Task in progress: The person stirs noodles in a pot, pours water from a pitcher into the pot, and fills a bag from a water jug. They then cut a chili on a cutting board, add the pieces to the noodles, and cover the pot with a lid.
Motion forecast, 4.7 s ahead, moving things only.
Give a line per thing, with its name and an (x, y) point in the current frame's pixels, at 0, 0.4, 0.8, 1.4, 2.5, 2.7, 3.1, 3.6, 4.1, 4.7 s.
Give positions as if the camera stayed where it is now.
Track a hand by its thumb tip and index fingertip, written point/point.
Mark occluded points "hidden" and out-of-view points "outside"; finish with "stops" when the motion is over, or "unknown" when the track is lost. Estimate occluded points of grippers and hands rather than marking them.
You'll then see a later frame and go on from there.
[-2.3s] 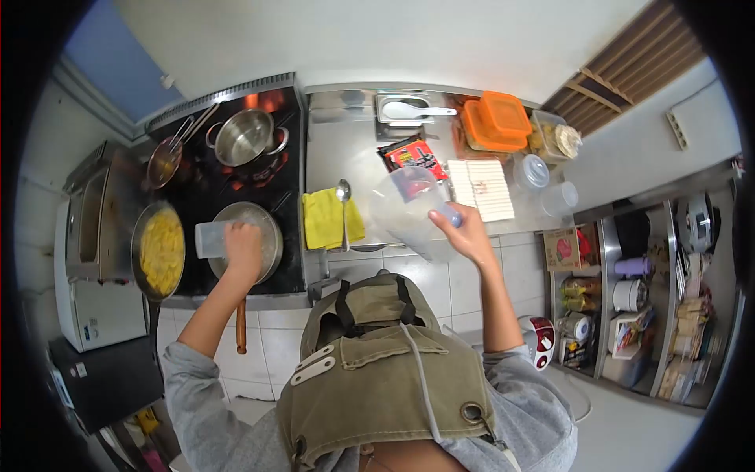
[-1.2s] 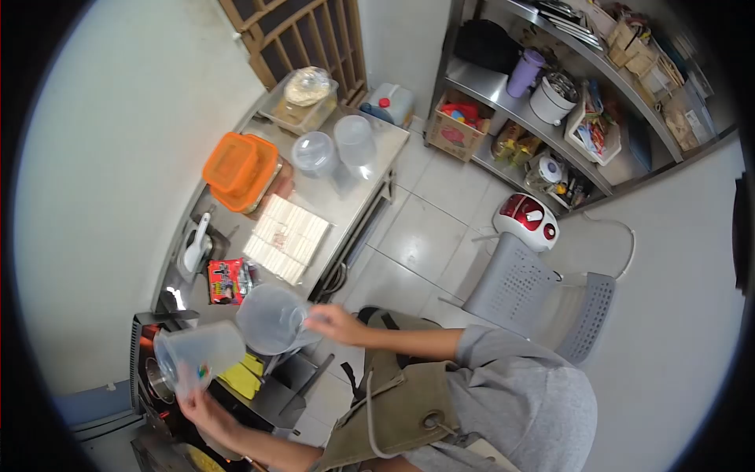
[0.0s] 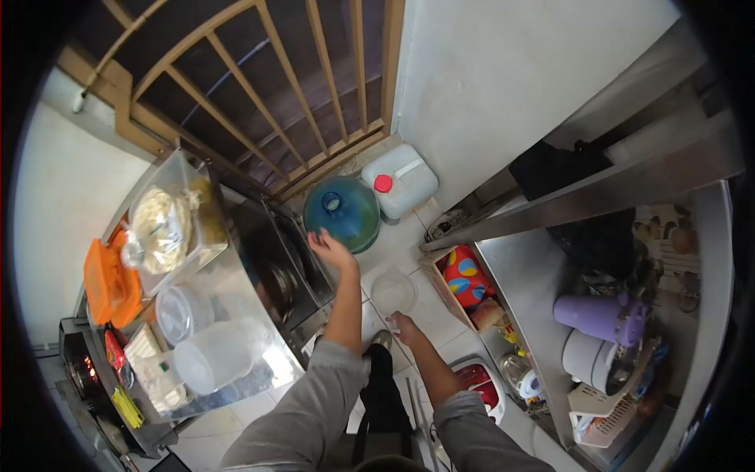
large clear plastic pitcher: (393, 293) (399, 287) (393, 295) (414, 320) (412, 351) stops
large blue water jug: (341, 215) (351, 214) (351, 214) (375, 257) (400, 293) stops
left hand: (321, 229)/(310, 231) (330, 192)/(336, 209) (330, 192)/(341, 200) (400, 290)/(395, 298) (419, 331)/(410, 333) (420, 331)/(410, 333) (419, 331)/(410, 334) (417, 334)/(408, 336) stops
right hand: (390, 315)/(387, 315) (393, 306)/(386, 309) (387, 313)/(381, 315) (404, 333)/(398, 338) (393, 352)/(388, 354) stops

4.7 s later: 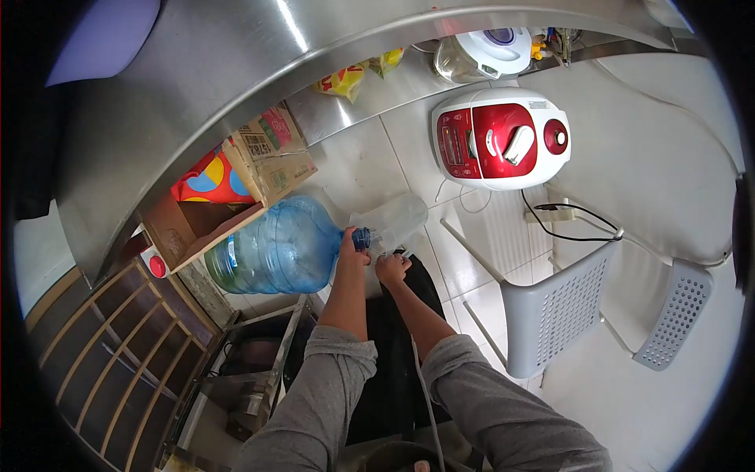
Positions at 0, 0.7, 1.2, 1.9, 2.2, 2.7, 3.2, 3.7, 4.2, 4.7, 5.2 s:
large clear plastic pitcher: (390, 223) (388, 225) (387, 225) (387, 225) (389, 224) (390, 225) (390, 224) (387, 226) (348, 252) (347, 294) (395, 305)
large blue water jug: (277, 247) (277, 248) (278, 250) (279, 250) (279, 251) (280, 250) (280, 250) (277, 252) (252, 289) (203, 336) (184, 342)
left hand: (353, 225)/(355, 235) (352, 230)/(353, 239) (352, 231)/(354, 242) (355, 233)/(356, 244) (355, 233)/(356, 242) (356, 232)/(357, 242) (356, 233)/(357, 242) (354, 235)/(355, 244) (312, 286)/(316, 291) (207, 326)/(224, 324) (174, 346)/(179, 344)
right hand: (381, 256)/(385, 262) (378, 259)/(385, 262) (380, 258)/(385, 262) (377, 262)/(385, 264) (377, 263)/(385, 264) (376, 264)/(386, 263) (377, 265)/(386, 264) (380, 260)/(387, 262) (366, 275)/(373, 277) (370, 309)/(376, 309) (427, 322)/(434, 323)

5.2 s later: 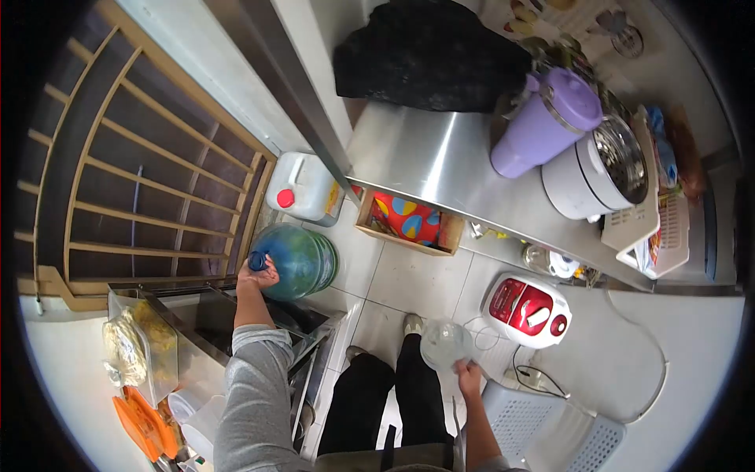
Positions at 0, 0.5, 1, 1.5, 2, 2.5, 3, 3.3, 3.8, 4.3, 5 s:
small clear measuring cup: hidden (215, 463) (215, 463) (226, 469) (221, 469) outside outside outside hidden outside hidden
large clear plastic pitcher: (446, 346) (482, 383) outside outside outside outside outside outside outside outside outside
large blue water jug: (294, 261) (258, 284) (258, 284) hidden hidden hidden hidden hidden hidden hidden hidden
left hand: (254, 251)/(264, 255) (340, 346)/(349, 342) outside outside outside outside outside outside unknown
right hand: (459, 362)/(457, 369) (514, 419)/(521, 402) outside outside outside outside outside unknown

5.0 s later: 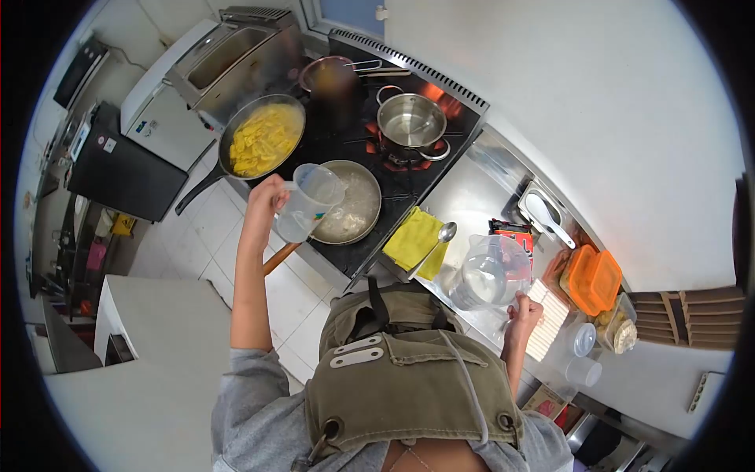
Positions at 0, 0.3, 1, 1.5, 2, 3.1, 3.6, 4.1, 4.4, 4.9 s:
small clear measuring cup: (307, 202) (397, 182) (487, 150) (486, 151) (486, 151) (486, 151) (486, 151) hidden hidden hidden
large clear plastic pitcher: (491, 274) (485, 252) (512, 175) (516, 176) (516, 176) (516, 176) (516, 176) (516, 176) (516, 176) hidden
round clear pitcher lid: (582, 339) (582, 339) (582, 339) (583, 336) (598, 326) (535, 165) (535, 165) (535, 165) (535, 165) hidden
red instant noodle packet: (512, 243) (512, 243) (512, 243) (512, 243) (512, 243) (509, 252) (469, 289) (179, 290) (145, 251) (109, 239)
left hand: (280, 183)/(282, 194) (354, 159)/(357, 169) (483, 162)/(483, 158) (471, 203)/(469, 186) (446, 263)/(454, 256) (405, 275)/(411, 271) (319, 304)/(324, 293) (172, 306)/(162, 281) (143, 251)/(140, 246) (105, 237)/(104, 234)
right hand: (520, 291)/(514, 308) (522, 267)/(513, 282) (528, 186)/(516, 194) (584, 342)/(596, 338) (599, 326)/(602, 330) (493, 245)/(521, 235) (459, 290)/(455, 287) (171, 287)/(171, 290) (137, 243)/(136, 248) (153, 174)/(156, 176)

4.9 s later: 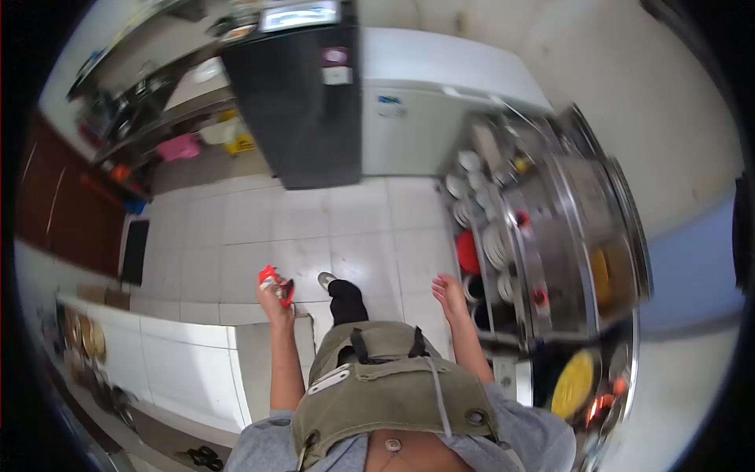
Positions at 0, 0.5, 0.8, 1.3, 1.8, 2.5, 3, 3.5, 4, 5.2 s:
red instant noodle packet: (276, 284) (207, 232) (196, 285) (151, 317) hidden hidden hidden hidden hidden hidden
black-handled kitchen scissors: (201, 457) (201, 457) (201, 457) (201, 457) (201, 457) (201, 457) (201, 457) (175, 408) (157, 362) (164, 363)
left hand: (274, 281)/(272, 270) (193, 227)/(201, 224) (188, 298)/(186, 290) (152, 322)/(149, 319) (138, 334)/(138, 333) (148, 274)/(155, 277) (167, 419)/(168, 429) (227, 459)/(226, 469) (157, 354)/(157, 372) (185, 449)/(187, 458)
right hand: (443, 277)/(438, 275) (278, 187)/(280, 192) (245, 166)/(251, 168) (136, 172)/(138, 172) (114, 236)/(117, 235) (68, 311)/(71, 309) (89, 325)/(92, 327) (103, 356)/(107, 356) (143, 417)/(144, 420) (150, 423)/(155, 427)

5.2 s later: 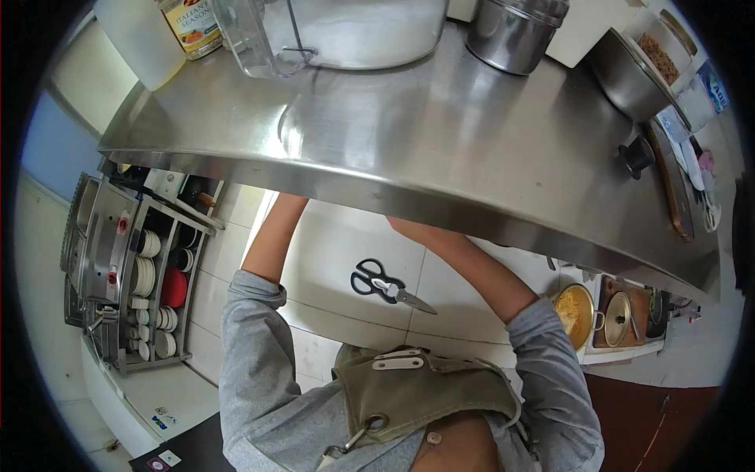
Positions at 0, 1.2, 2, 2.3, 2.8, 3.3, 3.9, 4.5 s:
pinch of chopped green garnish: hidden hidden (569, 303) (574, 318) stops
right hand: (393, 190)/(391, 186) (361, 143)/(356, 140) (569, 300)/(567, 295) (572, 320)/(575, 317) (574, 320)/(575, 316) (585, 315)/(586, 312) (591, 318)/(589, 313) (600, 350)/(600, 344)

